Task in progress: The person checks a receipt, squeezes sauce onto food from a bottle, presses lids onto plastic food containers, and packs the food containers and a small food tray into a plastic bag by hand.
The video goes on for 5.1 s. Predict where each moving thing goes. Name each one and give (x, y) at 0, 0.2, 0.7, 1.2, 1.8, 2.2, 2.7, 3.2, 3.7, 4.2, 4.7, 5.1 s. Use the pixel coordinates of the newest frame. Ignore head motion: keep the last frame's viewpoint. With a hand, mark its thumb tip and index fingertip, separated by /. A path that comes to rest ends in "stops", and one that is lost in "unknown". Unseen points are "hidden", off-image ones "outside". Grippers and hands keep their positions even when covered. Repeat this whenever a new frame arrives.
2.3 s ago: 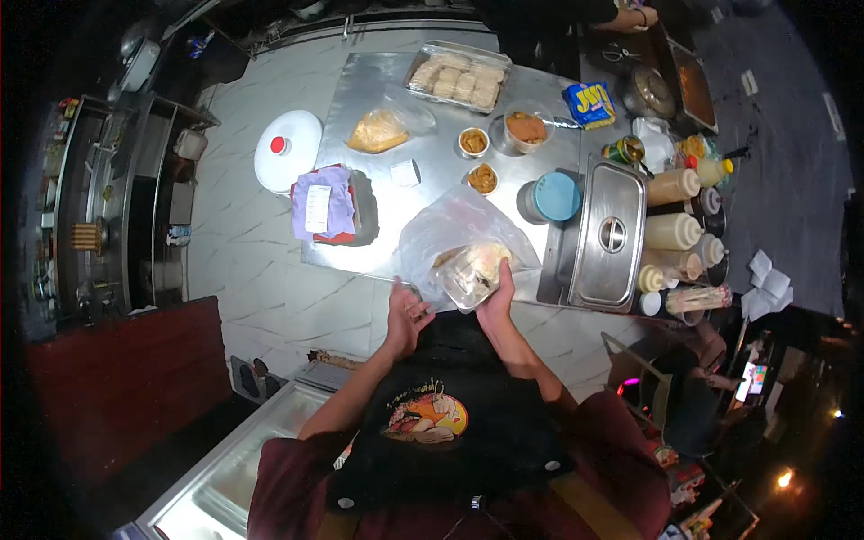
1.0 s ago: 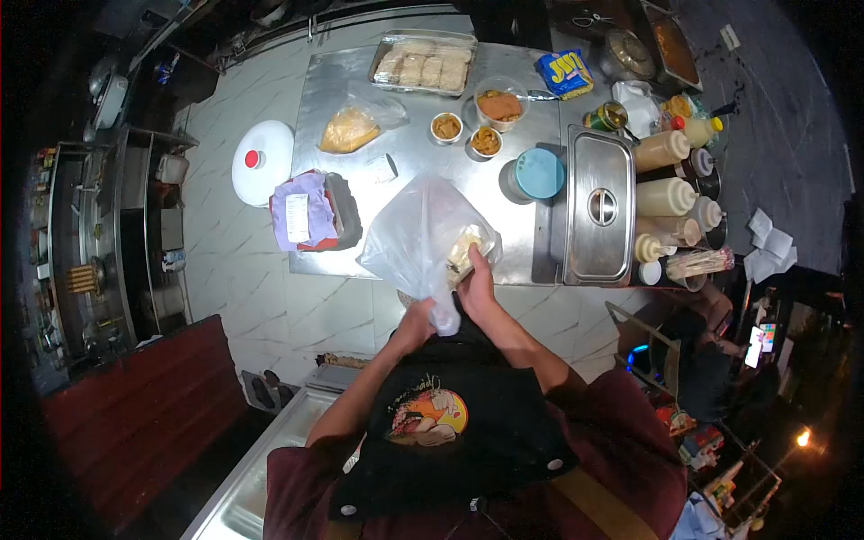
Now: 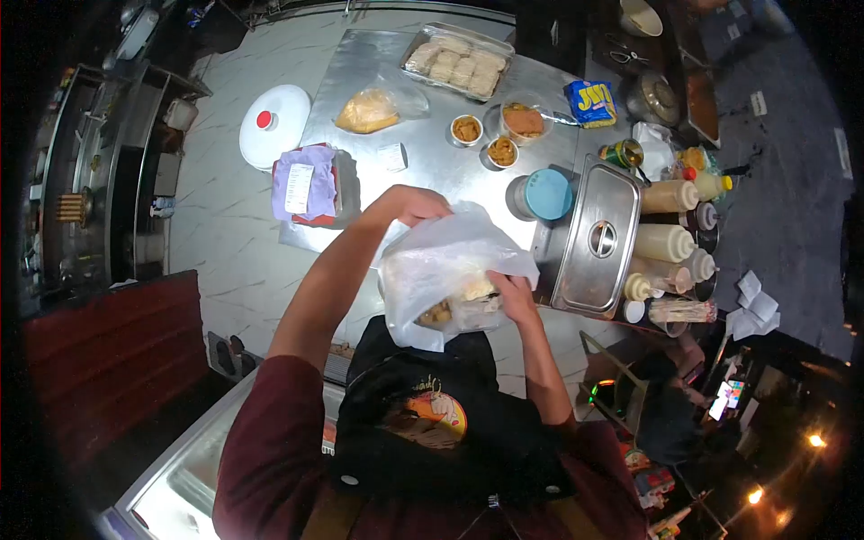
translucent white plastic bag: (448, 267) (456, 268) (451, 241) (439, 234) (431, 230) (409, 222) (432, 232) (419, 214) stops
small clear tray of pale food: (475, 297) (470, 284) (462, 265) (451, 248) (454, 227) (446, 211) (438, 219) stops
clear container of fried food: (435, 313) (435, 313) (435, 313) (413, 251) (413, 244) (410, 229) (401, 231) stops
paper-wrapped chopsticks: hidden hidden hidden hidden hidden hidden hidden (694, 323) (691, 324) (690, 307) (371, 212) (314, 170)
left hand: (450, 225)/(456, 222) (495, 213)/(473, 214) (405, 270)/(396, 262) (382, 221)/(386, 220) (347, 224)/(348, 222) (330, 228)/(325, 199) (479, 308)/(484, 294) (741, 457)/(744, 452) (672, 420)/(673, 418) (239, 207)/(233, 198) (265, 192)/(264, 190) (276, 195)/(274, 198)
right hand: (488, 272)/(488, 266) (474, 261)/(476, 255) (483, 239)/(481, 242) (449, 254)/(449, 241) (522, 228)/(526, 227) (553, 245)/(548, 240) (702, 328)/(704, 328) (701, 324)/(699, 326) (707, 328)/(706, 324) (745, 326)/(737, 329) (334, 205)/(372, 222) (307, 176)/(308, 162)

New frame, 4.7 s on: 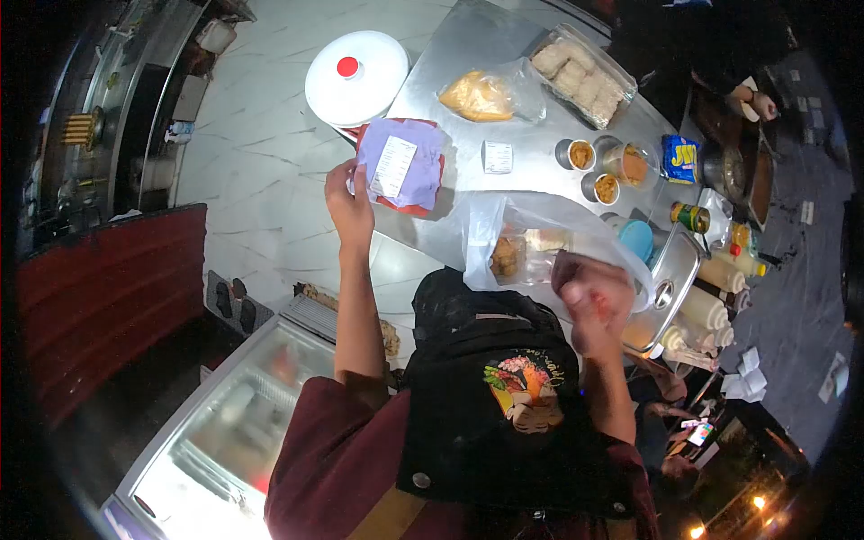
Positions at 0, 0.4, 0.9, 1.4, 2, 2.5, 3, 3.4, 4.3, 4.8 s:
translucent white plastic bag: (547, 246) (547, 246) (547, 246) (547, 246) (547, 246) (547, 246) (547, 246) (587, 253) (544, 243) (554, 263)
paper-wrapped chopsticks: (594, 300) (495, 197) (539, 302) (404, 217) (441, 194) (439, 185) (433, 236) (612, 345) (547, 335) hidden
purple and red cloth with receipt: (400, 165) (399, 164) (399, 165) (400, 162) (410, 93) (433, 89) stops
clear lidded container of sushi rolls: hidden hidden hidden hidden (401, 172) (408, 170) (383, 201) (555, 307) (544, 264) (537, 279)
left hand: (359, 168)/(354, 163) (364, 170)/(355, 169) (368, 169)/(361, 168) (364, 151)/(365, 147) (388, 65)/(385, 64) (392, 142)/(385, 134) (346, 164)/(365, 155) (499, 215)/(487, 214) (469, 288)/(487, 283) (489, 282)/(510, 247)
right hand: (559, 280)/(577, 298) (484, 202)/(485, 181) (504, 303)/(508, 276) (405, 216)/(411, 194) (419, 186)/(437, 191) (412, 174)/(441, 179) (395, 230)/(445, 195) (575, 338)/(587, 292) (564, 260)/(573, 245) (560, 275)/(567, 256)

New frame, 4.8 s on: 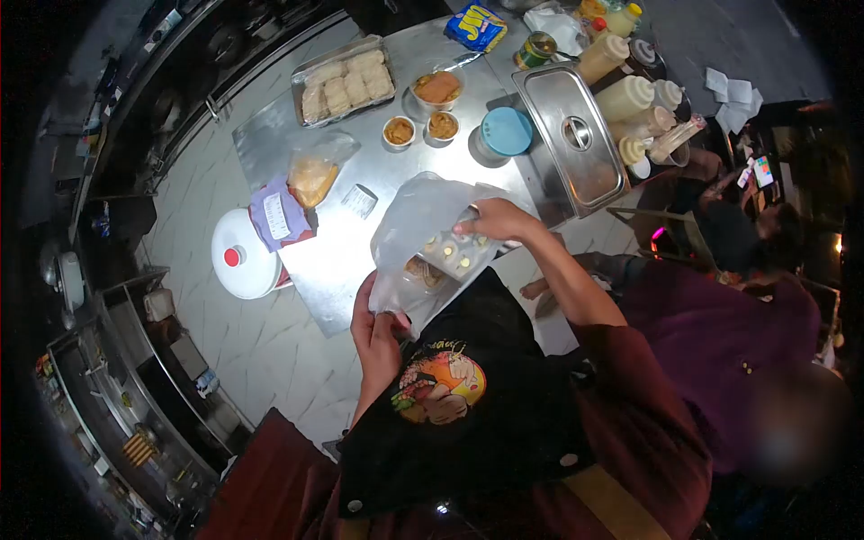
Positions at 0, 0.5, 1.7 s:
clear lidded container of sushi rolls: (459, 248) hidden (462, 229)
left hand: (386, 312)/(379, 274) (369, 312)/(341, 283) (375, 317)/(326, 274)
right hand: (458, 233)/(457, 210) (421, 242)/(438, 263) (393, 262)/(396, 256)

